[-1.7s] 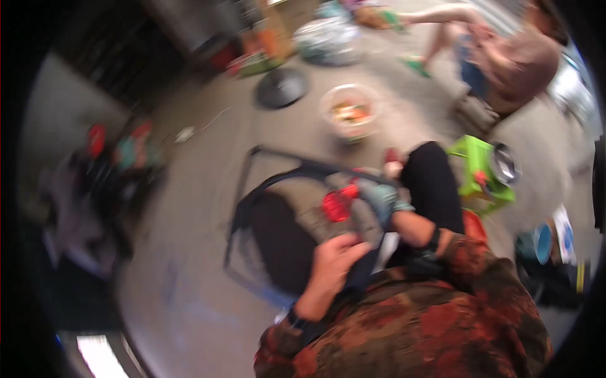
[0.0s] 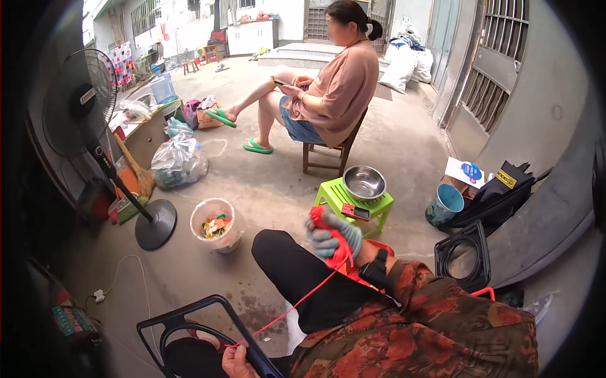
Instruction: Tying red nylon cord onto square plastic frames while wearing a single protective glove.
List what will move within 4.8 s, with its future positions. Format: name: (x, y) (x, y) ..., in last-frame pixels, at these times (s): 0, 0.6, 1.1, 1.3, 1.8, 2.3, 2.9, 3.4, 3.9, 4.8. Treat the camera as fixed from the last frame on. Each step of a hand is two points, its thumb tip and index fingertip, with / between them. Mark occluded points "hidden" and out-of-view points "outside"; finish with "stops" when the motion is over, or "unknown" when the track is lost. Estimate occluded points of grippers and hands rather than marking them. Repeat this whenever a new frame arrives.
square black plastic frame with ring: (206, 359) (217, 358) (214, 358) (216, 357) (214, 358) (214, 360) (210, 364) (207, 354) (207, 354) (221, 346)
bundle of red nylon cord: (331, 238) (284, 290) (280, 315) (265, 320) (276, 316) (287, 319) (287, 329) (289, 330) (280, 315) (265, 324)
left hand: (243, 348)/(242, 347) (251, 340)/(249, 343) (248, 341)/(242, 338) (251, 339)/(246, 341) (249, 342)/(246, 339) (246, 345)/(251, 346) (248, 347)/(250, 354) (250, 344)/(254, 351) (249, 345)/(251, 349) (270, 339)/(269, 331)
right hand: (326, 214)/(313, 226) (269, 294)/(261, 292) (264, 326)/(267, 327) (246, 323)/(250, 324) (265, 331)/(270, 328) (276, 333)/(282, 329) (281, 343)/(283, 338) (283, 344)/(285, 339) (263, 323)/(267, 322) (262, 313)/(256, 318)

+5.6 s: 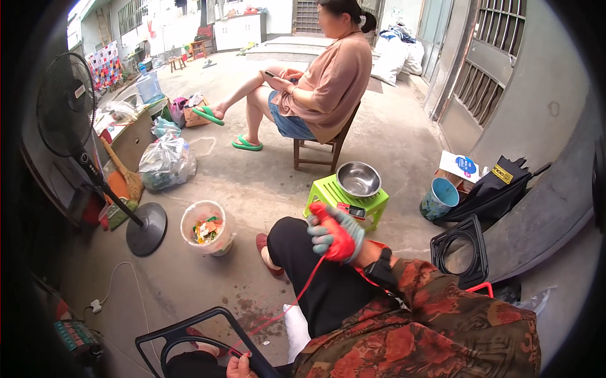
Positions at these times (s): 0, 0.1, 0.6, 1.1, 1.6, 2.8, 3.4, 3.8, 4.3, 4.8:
square black plastic frame with ring: (204, 362) (206, 370) (218, 367) (215, 370) (212, 370) (214, 369) (221, 358) (217, 363) (212, 370) (213, 368)
bundle of red nylon cord: (333, 233) (345, 225) (263, 316) (257, 331) (275, 326) (265, 318) (242, 343) (242, 324) (317, 225) (261, 330)
left hand: (245, 356)/(247, 357) (243, 359)/(245, 359) (254, 349)/(254, 350) (251, 351)/(242, 346) (249, 353)/(240, 352) (246, 354)/(246, 354) (258, 347)/(254, 339) (254, 351)/(256, 346) (242, 352)/(243, 348) (247, 352)/(247, 351)
right hand: (325, 207)/(315, 220) (341, 199)/(329, 211) (251, 324)/(247, 320) (252, 348)/(250, 342) (267, 343)/(270, 339) (249, 317)/(250, 312) (215, 314)/(214, 334) (230, 307)/(221, 311) (308, 194)/(296, 211) (242, 338)/(244, 336)

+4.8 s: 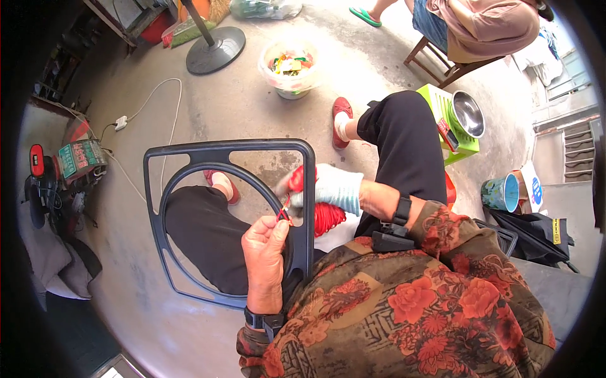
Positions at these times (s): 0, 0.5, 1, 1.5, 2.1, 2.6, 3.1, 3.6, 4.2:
square black plastic frame with ring: (229, 225) (227, 227) (222, 225) (235, 208) (226, 209) (228, 229) (218, 225) (228, 219) (222, 229)
bundle of red nylon cord: (317, 201) (314, 204) (333, 187) (256, 214) (279, 195) (451, 135) (298, 186) (329, 185) (326, 198)
left hand: (284, 221)/(284, 219) (276, 221)/(282, 225) (280, 220)/(283, 222) (292, 219)/(298, 214) (282, 219)/(287, 213) (280, 218)/(281, 205) (275, 225)/(276, 214) (283, 213)/(282, 208) (277, 220)/(272, 222)
right hand: (291, 200)/(291, 198) (291, 207)/(296, 205) (310, 169)/(307, 177) (288, 167)/(282, 157) (280, 166)/(269, 168) (456, 105)/(442, 115) (283, 194)/(279, 190) (310, 193)/(309, 193) (310, 206)/(306, 205)

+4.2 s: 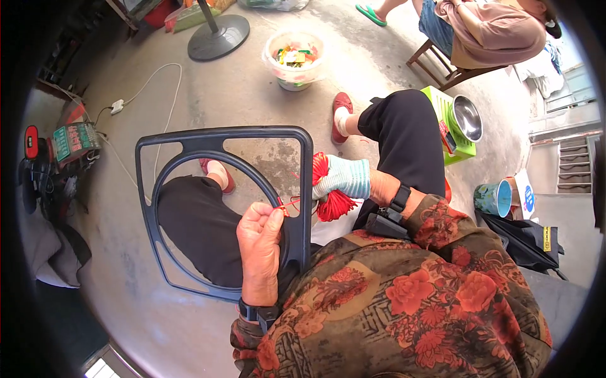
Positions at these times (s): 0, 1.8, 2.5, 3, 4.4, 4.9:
bundle of red nylon cord: (329, 189) (426, 126) (312, 184) (340, 183) (388, 165) (362, 171)
left hand: (279, 209)/(274, 211) (278, 208)/(282, 205) (275, 206)/(281, 210) (278, 208)/(281, 207) (275, 205)/(279, 199) (268, 207)/(272, 210)
right hand: (312, 196)/(308, 195) (435, 94)/(420, 100) (290, 194)/(293, 188) (320, 149)/(313, 166) (387, 159)/(359, 155) (344, 180)/(355, 171)

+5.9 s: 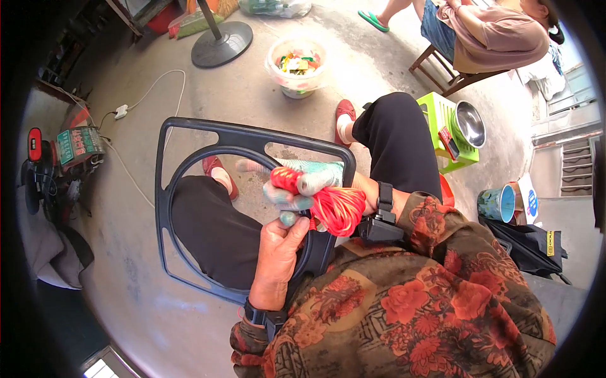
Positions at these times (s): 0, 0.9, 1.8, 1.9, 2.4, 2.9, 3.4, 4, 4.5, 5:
square black plastic frame with ring: (246, 217) (227, 225) (225, 228) (227, 227) (230, 226) (233, 229) (235, 227) (235, 227) (231, 230) (233, 233)
bundle of red nylon cord: (322, 201) (334, 196) (338, 201) (347, 203) (327, 213) (328, 216) (342, 203) (324, 211) (381, 168) (370, 211)
left hand: (305, 218)/(310, 220) (280, 219)/(280, 215) (272, 216)/(276, 218) (273, 215)/(276, 216) (281, 214)/(284, 212) (286, 219)/(289, 221) (287, 217)/(296, 217) (285, 216)/(295, 214) (283, 217)/(292, 215) (285, 219)/(293, 219)
right hand: (309, 180)/(285, 172) (314, 209)/(316, 201) (317, 210)/(322, 199) (326, 214)/(329, 198) (317, 232)/(299, 207) (319, 236)/(302, 217) (331, 202)/(319, 187) (314, 227)/(304, 218) (373, 140)/(360, 147) (349, 211)/(363, 219)

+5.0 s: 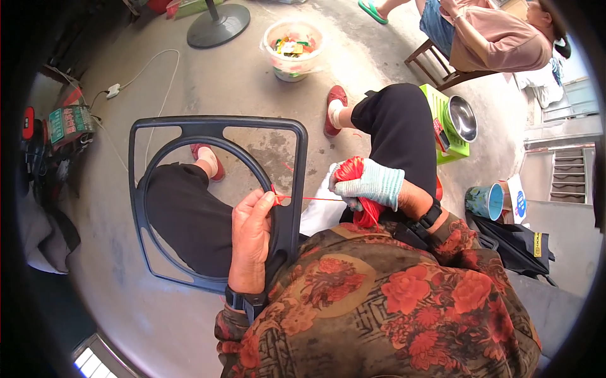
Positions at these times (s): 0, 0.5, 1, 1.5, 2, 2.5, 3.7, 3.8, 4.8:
square black plastic frame with ring: (216, 205) (221, 194) (206, 189) (205, 190) (206, 186) (207, 191) (231, 187) (233, 185) (251, 167)
bundle of red nylon cord: (358, 190) (371, 179) (360, 185) (360, 182) (359, 184) (354, 179) (384, 133) (376, 131) (308, 162)
left hand: (270, 193)/(278, 193) (270, 194)/(276, 198) (267, 203)/(271, 197) (262, 210)/(267, 211) (274, 194)/(274, 197) (259, 196)/(260, 200) (285, 197)/(290, 199) (289, 197)/(294, 199) (309, 191)/(312, 188)
right hand: (336, 189)/(350, 198) (347, 177)/(352, 185) (332, 176)/(345, 191) (333, 170)/(341, 184) (334, 170)/(342, 186) (326, 167)/(331, 177) (385, 118)/(383, 116) (368, 125)/(370, 118) (326, 143)/(321, 151)

